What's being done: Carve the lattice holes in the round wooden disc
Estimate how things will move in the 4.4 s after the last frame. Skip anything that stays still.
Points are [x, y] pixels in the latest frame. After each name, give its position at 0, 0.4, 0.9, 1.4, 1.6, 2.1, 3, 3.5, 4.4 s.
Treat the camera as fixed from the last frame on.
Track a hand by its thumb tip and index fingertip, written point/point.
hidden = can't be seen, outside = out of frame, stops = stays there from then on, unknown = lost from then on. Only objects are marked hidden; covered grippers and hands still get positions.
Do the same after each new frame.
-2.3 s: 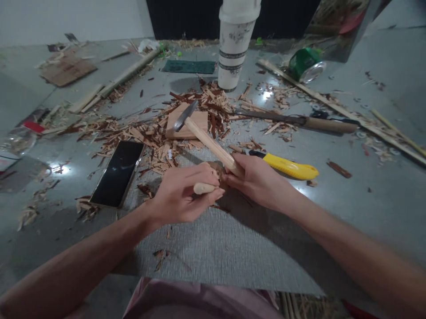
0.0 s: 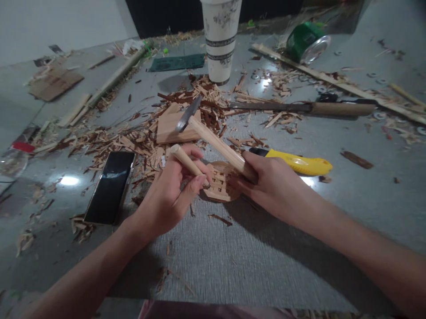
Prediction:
small wooden-handled carving chisel: [190, 165] [192, 164] [193, 163] [198, 161] [192, 157] [195, 158] [197, 165] [196, 164] [195, 162]
left hand: [203, 176]/[201, 159] [205, 176]/[204, 161] [205, 176]/[205, 161] [211, 177]/[210, 177] [208, 172]/[204, 170] [211, 171]/[209, 171] [209, 177]/[211, 177] stops

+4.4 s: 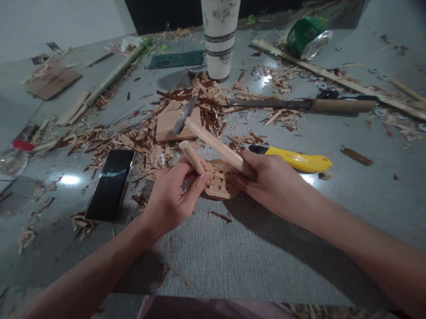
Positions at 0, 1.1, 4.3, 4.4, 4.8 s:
hammer with wooden handle: [214, 142] [213, 143] hidden hidden [225, 122]
small wooden-handled carving chisel: [194, 159] [196, 162] [207, 167] [208, 167] [214, 171]
round wooden lattice disc: [220, 180] [220, 180] [221, 184] [221, 184] [224, 195]
left hand: [208, 174]/[208, 172] [207, 175]/[209, 175] [211, 179]/[207, 184] [212, 179]/[207, 184] [215, 186]/[217, 186]

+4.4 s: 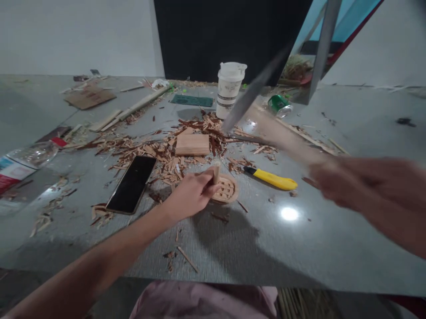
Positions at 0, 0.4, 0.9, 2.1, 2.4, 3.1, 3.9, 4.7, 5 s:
hammer with wooden handle: hidden [230, 148] [223, 160] [223, 163] [227, 159] stops
small wooden-handled carving chisel: [216, 176] [220, 180] [212, 194] [205, 174] [205, 171] [203, 170] [205, 172] stops
round wooden lattice disc: [224, 190] [226, 198] [225, 193] stops
left hand: [218, 186]/[213, 190] [221, 190]/[221, 191] [219, 193]/[222, 194] [214, 180]/[215, 181] [216, 177]/[219, 177] [213, 175]/[213, 179] stops

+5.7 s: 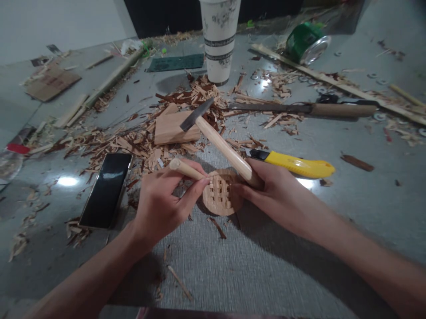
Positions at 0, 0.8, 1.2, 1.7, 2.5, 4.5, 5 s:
hammer with wooden handle: [222, 145] [221, 145] [221, 145] [221, 146] [221, 148] hidden [339, 66]
small wooden-handled carving chisel: [190, 172] [190, 171] [189, 170] [189, 171] [194, 166] [203, 162] [205, 164]

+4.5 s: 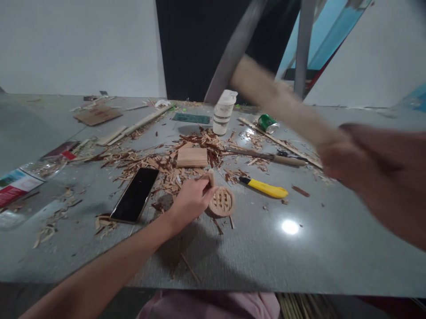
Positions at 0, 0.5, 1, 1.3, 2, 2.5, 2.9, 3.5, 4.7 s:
hammer with wooden handle: hidden [267, 145] [242, 167] stops
small wooden-handled carving chisel: [212, 180] [212, 182] [215, 184] [224, 179] [228, 198] [228, 201] stops
round wooden lattice disc: [221, 201] [221, 201] [217, 209] [212, 194] [211, 187] [208, 190] [213, 190] stops
left hand: [215, 188]/[211, 193] [216, 188]/[210, 193] [216, 190]/[219, 193] [213, 188]/[216, 184] [209, 190]/[215, 171] [208, 192]/[214, 173] [223, 197]/[223, 174] [216, 194]/[221, 176] [215, 194]/[219, 176]

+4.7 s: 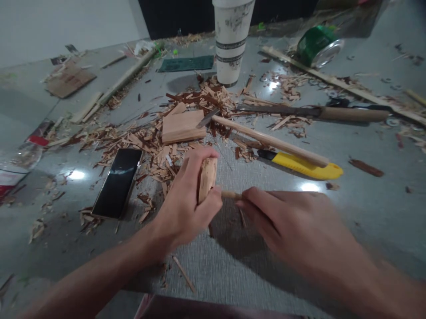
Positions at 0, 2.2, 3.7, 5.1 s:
small wooden-handled carving chisel: [233, 196] [245, 193] [241, 158] [202, 181]
round wooden lattice disc: [208, 180] [195, 182] [210, 189] [215, 188]
left hand: [211, 186]/[218, 158] [186, 168]/[210, 155] [216, 174]/[224, 168] [214, 192]/[224, 193]
right hand: [241, 203]/[254, 217] [251, 198]/[256, 212] [230, 163]/[229, 174] [277, 149]/[276, 141]

